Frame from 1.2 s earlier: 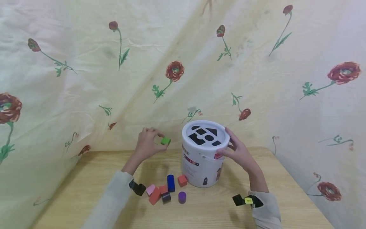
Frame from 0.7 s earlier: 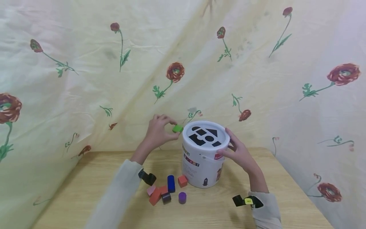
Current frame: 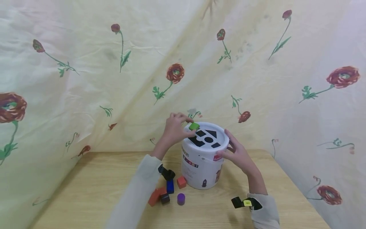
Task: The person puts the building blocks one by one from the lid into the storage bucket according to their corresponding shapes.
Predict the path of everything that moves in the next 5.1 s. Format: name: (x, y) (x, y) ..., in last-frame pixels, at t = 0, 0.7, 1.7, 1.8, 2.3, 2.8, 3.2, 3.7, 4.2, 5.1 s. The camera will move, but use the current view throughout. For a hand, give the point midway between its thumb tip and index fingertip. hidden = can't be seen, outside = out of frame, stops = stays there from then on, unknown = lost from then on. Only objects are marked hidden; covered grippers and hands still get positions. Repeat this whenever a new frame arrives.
blue cylinder block: (170, 186) (170, 186) (170, 186) (170, 186) (170, 186) (170, 186) (170, 186) (170, 184) (170, 183) (169, 167)
left hand: (200, 126) (205, 128) (207, 130) (207, 130) (196, 129) (180, 145) (178, 174) (176, 184) (174, 184) (175, 168)

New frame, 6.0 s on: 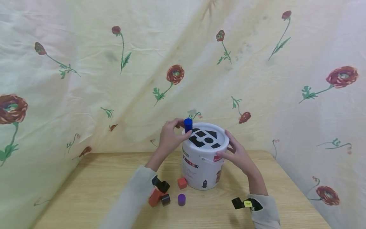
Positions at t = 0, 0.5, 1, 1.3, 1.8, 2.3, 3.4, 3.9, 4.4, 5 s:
blue cylinder block: (188, 126) (208, 130) (208, 134) hidden hidden hidden hidden hidden hidden hidden
red-orange cube block: (182, 183) (182, 183) (182, 183) (182, 183) (182, 183) (182, 183) (182, 182) (181, 182) (177, 170) (175, 135)
left hand: (195, 127) (213, 131) (214, 134) (209, 131) (192, 129) (184, 146) (188, 182) (187, 182) (183, 171) (179, 136)

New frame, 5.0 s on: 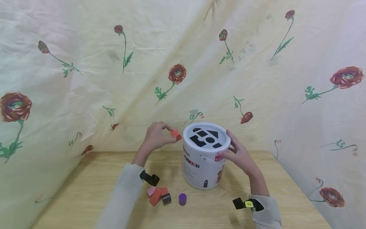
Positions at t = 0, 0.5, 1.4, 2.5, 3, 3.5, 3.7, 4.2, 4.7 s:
red-orange cube block: (176, 135) (180, 128) (198, 126) hidden hidden hidden hidden hidden hidden
purple cylinder block: (182, 199) (182, 199) (182, 199) (182, 199) (182, 199) (182, 199) (182, 199) (183, 198) (181, 191)
left hand: (180, 136) (186, 127) (203, 124) (209, 128) (199, 132) (189, 159) (193, 178) (191, 199) (188, 193)

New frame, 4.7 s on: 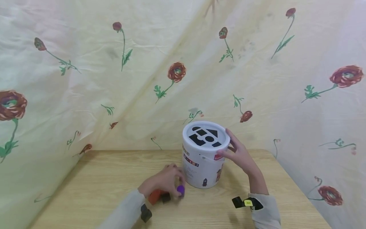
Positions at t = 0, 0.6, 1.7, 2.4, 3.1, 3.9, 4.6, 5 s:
purple cylinder block: (181, 190) (179, 149) (209, 134) hidden hidden hidden hidden hidden
dark brown cylinder block: (166, 198) (166, 198) (166, 198) (166, 198) (166, 198) (167, 198) (170, 191) (171, 164)
left hand: (188, 192) (186, 150) (216, 133) (203, 134) (177, 163) (173, 198) (176, 192) (179, 166)

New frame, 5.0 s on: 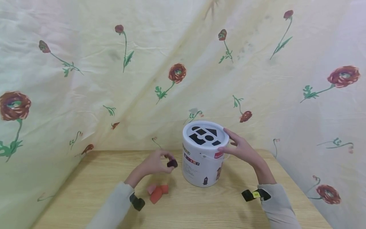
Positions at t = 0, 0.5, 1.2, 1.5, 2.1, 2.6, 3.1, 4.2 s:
dark brown cylinder block: (172, 163) (185, 132) (210, 131) (210, 133) hidden hidden hidden hidden
left hand: (180, 166) (192, 132) (216, 131) (216, 132) (210, 132) (191, 139) (176, 173) (165, 189)

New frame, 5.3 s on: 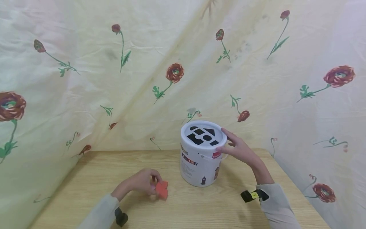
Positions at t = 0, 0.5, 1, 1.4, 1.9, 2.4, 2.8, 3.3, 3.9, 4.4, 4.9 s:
orange triangular block: (161, 191) (166, 152) (182, 130) (199, 125) (208, 128) (210, 130) (212, 131) (213, 130) (210, 128) hidden hidden
left hand: (165, 189) (171, 153) (186, 131) (202, 125) (211, 127) (210, 127) (216, 128) (221, 132) (218, 129) (212, 126) (184, 132)

